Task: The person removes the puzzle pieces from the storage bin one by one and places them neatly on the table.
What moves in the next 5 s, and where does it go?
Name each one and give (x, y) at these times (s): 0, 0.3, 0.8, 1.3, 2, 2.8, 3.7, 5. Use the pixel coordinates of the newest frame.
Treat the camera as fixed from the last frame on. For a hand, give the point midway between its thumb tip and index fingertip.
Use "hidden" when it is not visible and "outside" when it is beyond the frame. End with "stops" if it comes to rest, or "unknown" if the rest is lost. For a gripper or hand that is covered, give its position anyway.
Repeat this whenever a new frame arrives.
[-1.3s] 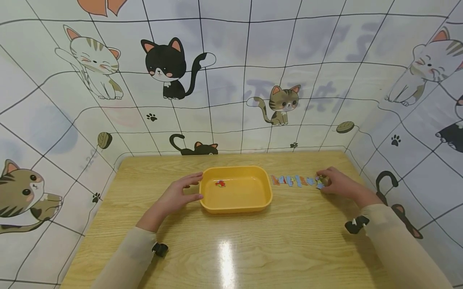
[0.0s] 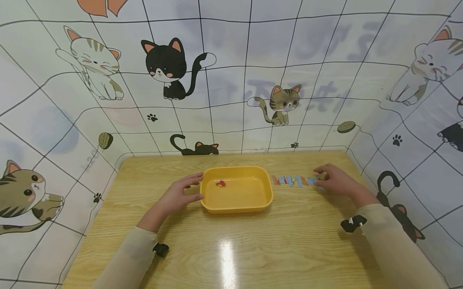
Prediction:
red puzzle piece: (221, 184) (221, 184) (221, 184) (221, 184) (221, 184) (221, 183) (222, 187) (235, 185)
right hand: (317, 177) (305, 171) (273, 169) (248, 176) (228, 183) (224, 187) (225, 190) (234, 187)

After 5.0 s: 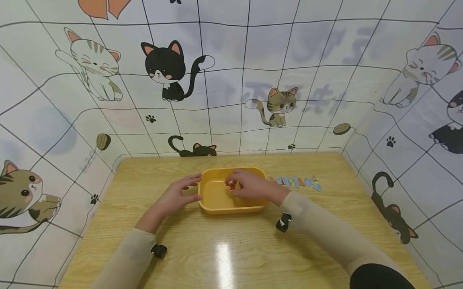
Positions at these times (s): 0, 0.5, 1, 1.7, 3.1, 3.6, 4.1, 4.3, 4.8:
red puzzle piece: (233, 185) (241, 183) (255, 180) (279, 173) (323, 175) (327, 181) (326, 184) stops
right hand: (231, 188) (240, 185) (254, 181) (278, 175) (323, 176) (327, 181) stops

